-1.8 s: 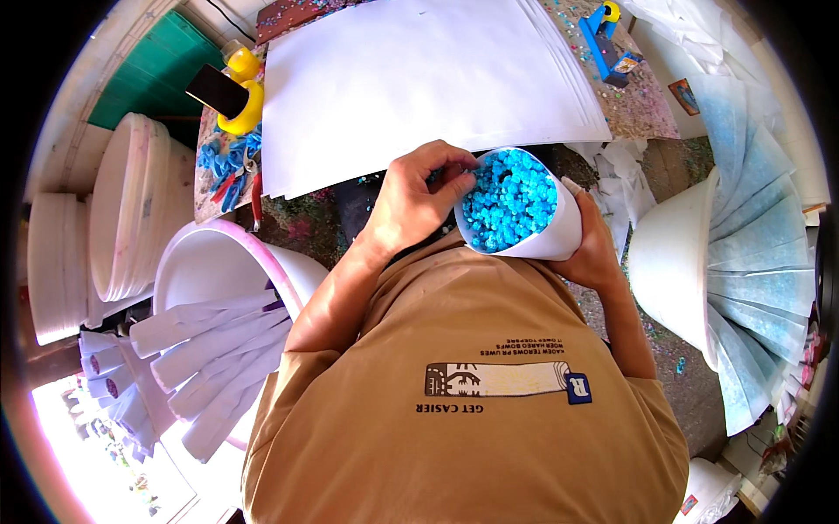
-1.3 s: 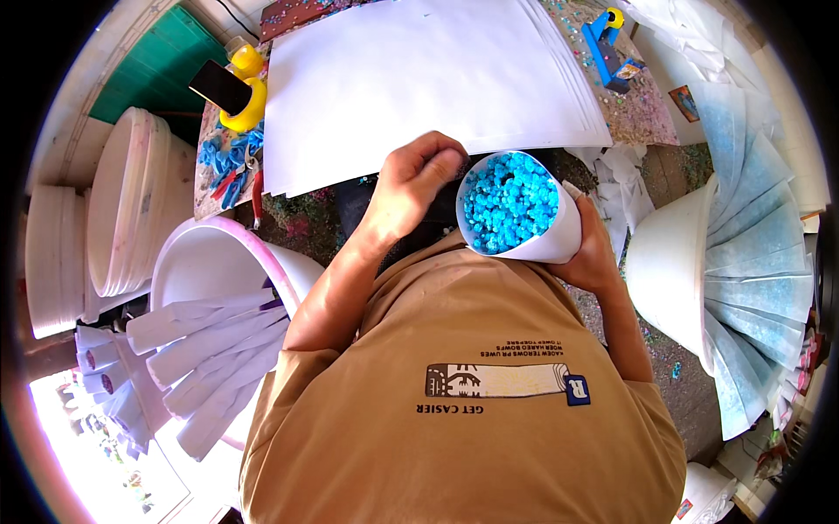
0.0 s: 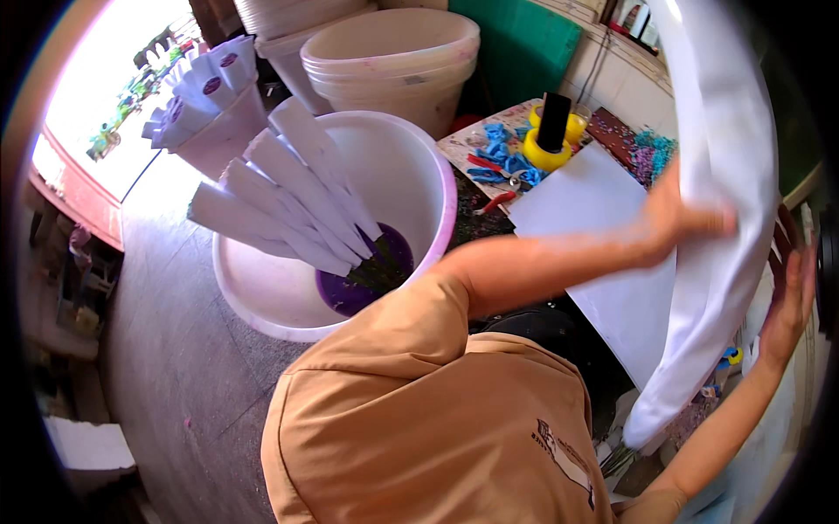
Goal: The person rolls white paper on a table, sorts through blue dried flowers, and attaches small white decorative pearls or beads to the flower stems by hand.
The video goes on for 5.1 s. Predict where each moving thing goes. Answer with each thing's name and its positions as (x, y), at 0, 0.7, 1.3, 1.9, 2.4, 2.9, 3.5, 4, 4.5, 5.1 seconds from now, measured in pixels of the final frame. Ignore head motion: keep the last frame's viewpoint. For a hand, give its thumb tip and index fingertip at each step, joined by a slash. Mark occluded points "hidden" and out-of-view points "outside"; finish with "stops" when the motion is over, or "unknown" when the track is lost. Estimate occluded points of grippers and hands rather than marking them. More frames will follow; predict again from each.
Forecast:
bouquet wrapped in white paper: (714, 223) (247, 67) hidden hidden hidden (350, 146) stops
large bunch of blue flowers: hidden hidden hidden outside outside hidden (636, 249) (634, 270) (646, 230) (607, 259)
blue-stained white wrapping sleeve: hidden hidden hidden outside outside hidden (639, 241) (635, 276) (664, 332) (641, 342)
left hand: (730, 228)/(716, 151) (183, 23)/(156, 12) (382, 85)/(369, 71) (549, 84)/(549, 70) (623, 146)/(632, 135) (674, 446)/(707, 425) (634, 254)/(630, 267) (632, 308)/(617, 311) (630, 468)/(622, 463) (642, 248)/(644, 231)
right hand: (796, 253)/(789, 215) (718, 332)/(725, 315) (655, 377)/(666, 364) unknown

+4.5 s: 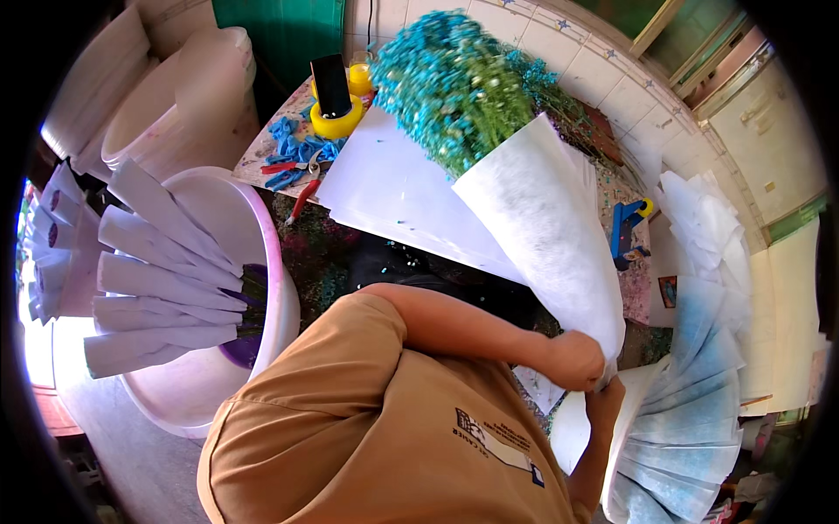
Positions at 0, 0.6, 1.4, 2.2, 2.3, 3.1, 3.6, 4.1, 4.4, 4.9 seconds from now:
large bunch of blue flowers: (482, 138) (452, 187) (489, 209) (466, 185) (465, 179) (470, 201) stops
blue-stained white wrapping sleeve: (551, 229) (535, 245) (681, 452) hidden hidden hidden hidden hidden hidden hidden
left hand: (585, 379)/(575, 377) (482, 159)/(479, 141) (484, 154)/(480, 133) (492, 193)/(472, 220) (492, 193)/(479, 216) (508, 292)/(511, 281) (510, 344)/(515, 336) (504, 336)/(509, 327) (506, 292)/(515, 284) (518, 305)/(519, 304)
right hand: (585, 376)/(597, 373) (628, 298)/(641, 293) (693, 493)/(691, 491) (527, 203)/(539, 186) (514, 204)/(524, 188) (604, 290)/(598, 296) (591, 325)/(582, 333) (582, 334)/(581, 334) (559, 322)/(559, 319) (575, 317)/(572, 316)

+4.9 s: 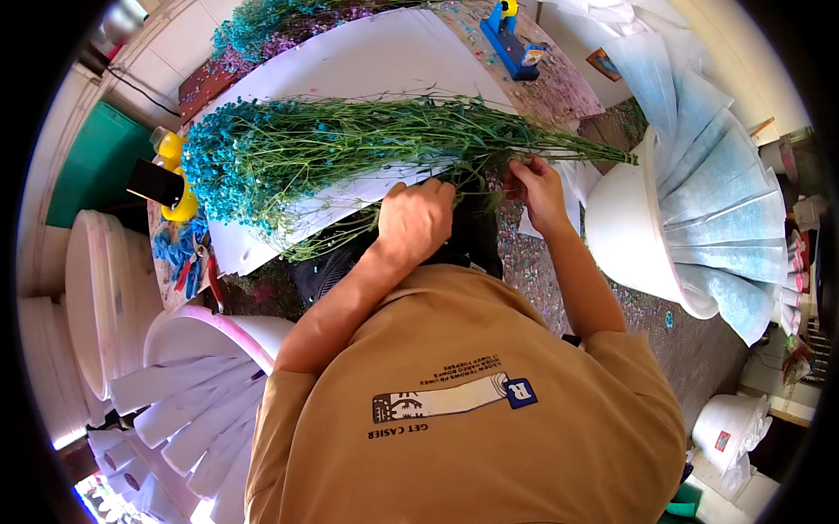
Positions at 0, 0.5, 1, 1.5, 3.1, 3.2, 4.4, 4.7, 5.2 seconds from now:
long leafy green stem with pale buds: (393, 212) (396, 233) (405, 225) (358, 222) (419, 209) (421, 216) (426, 255) (384, 180) (403, 189)
left hand: (442, 203)/(442, 202) (460, 238)/(457, 239) (469, 240)/(467, 236) (326, 217)/(329, 203) (398, 221)/(401, 203) (403, 227)/(407, 209) (420, 255)/(421, 245) (385, 192)/(387, 186) (422, 174)/(413, 178)
right hand: (515, 163)/(513, 162) (504, 154)/(501, 169) (511, 151)/(512, 174) (510, 174)/(522, 177) (458, 158)/(461, 152) (469, 147)/(475, 145) (493, 153)/(493, 166) (488, 143)/(478, 146) (458, 165)/(455, 154)

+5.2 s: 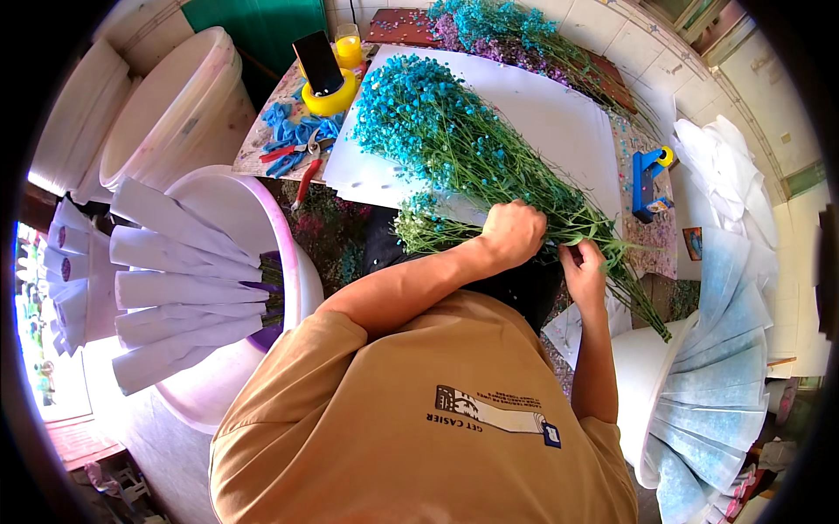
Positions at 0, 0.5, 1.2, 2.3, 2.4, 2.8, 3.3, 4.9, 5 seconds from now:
large bunch of blue flowers: (475, 151) (475, 151) (475, 151) (484, 151) (528, 172) (618, 247) (576, 206) (518, 200) (518, 200)
long leafy green stem with pale buds: (518, 236) (510, 148) (326, 213) hidden hidden hidden hidden hidden hidden
stem of white blossoms: hidden hidden hidden hidden hidden hidden (583, 240) (513, 211) (518, 214)
left hand: (539, 236)/(530, 233) (513, 171)/(501, 163) (340, 246)/(335, 247) (467, 202)/(473, 168) (495, 227)/(508, 206) (542, 270)/(561, 246) (524, 214)/(526, 194) (512, 242)/(503, 252) (517, 246)/(508, 253)
right hand: (565, 248)/(569, 239) (566, 244)/(572, 234) (564, 261)/(564, 240) (535, 177)/(539, 113) (598, 210)/(604, 147) (643, 284)/(667, 258) (644, 237)/(661, 217) (575, 293)/(582, 278) (562, 306)/(569, 289)

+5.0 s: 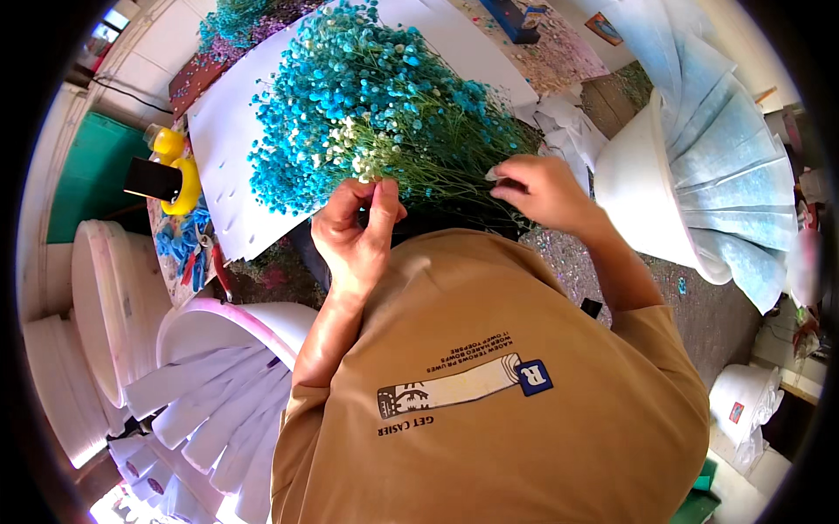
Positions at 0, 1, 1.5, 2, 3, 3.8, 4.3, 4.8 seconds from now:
stem of white blossoms: (367, 155) (375, 163) (355, 148) (360, 146) (360, 151) (203, 210) hidden hidden
left hand: (391, 184)/(391, 197) (471, 188)/(479, 188) (472, 181)/(491, 166) (477, 176)/(497, 168) (493, 179)/(498, 174) (62, 288)/(67, 269) (282, 265)/(272, 246) (364, 181)/(357, 181)
right hand: (502, 190)/(495, 169) (552, 175)/(552, 174) (544, 201)/(550, 194) (543, 197)/(549, 190) (524, 181)/(528, 175) (514, 163)/(526, 156) (480, 116)/(483, 107) (399, 88)/(402, 80)

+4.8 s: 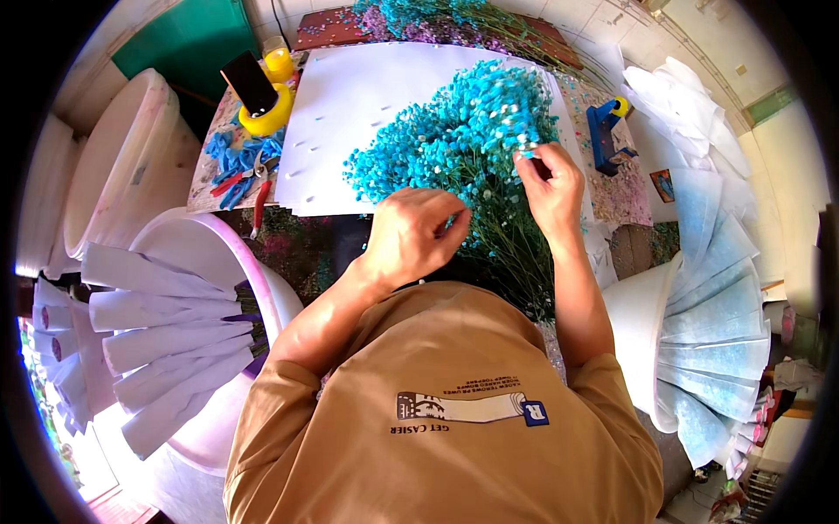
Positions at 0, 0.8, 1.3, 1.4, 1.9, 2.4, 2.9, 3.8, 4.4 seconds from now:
small sprig of white and blue buds: (524, 139) (551, 136) (545, 138) (539, 136) (412, 62) (456, 169) (480, 178) (477, 192) (400, 188)
left hand: (464, 213)/(460, 210) (521, 173)/(518, 155) (531, 157)/(525, 151) (525, 157)/(520, 153) (421, 86)/(431, 91) (467, 177)/(482, 132) (488, 178)/(488, 161) (498, 165)/(493, 159) (444, 168)/(435, 168)
right hand: (519, 160)/(525, 155) (538, 156)/(538, 160) (526, 165)/(529, 166) (524, 165)/(528, 166) (514, 164)/(518, 164) (538, 158)/(538, 160) (517, 154)/(534, 145) (522, 156)/(533, 147) (484, 200)/(488, 188)

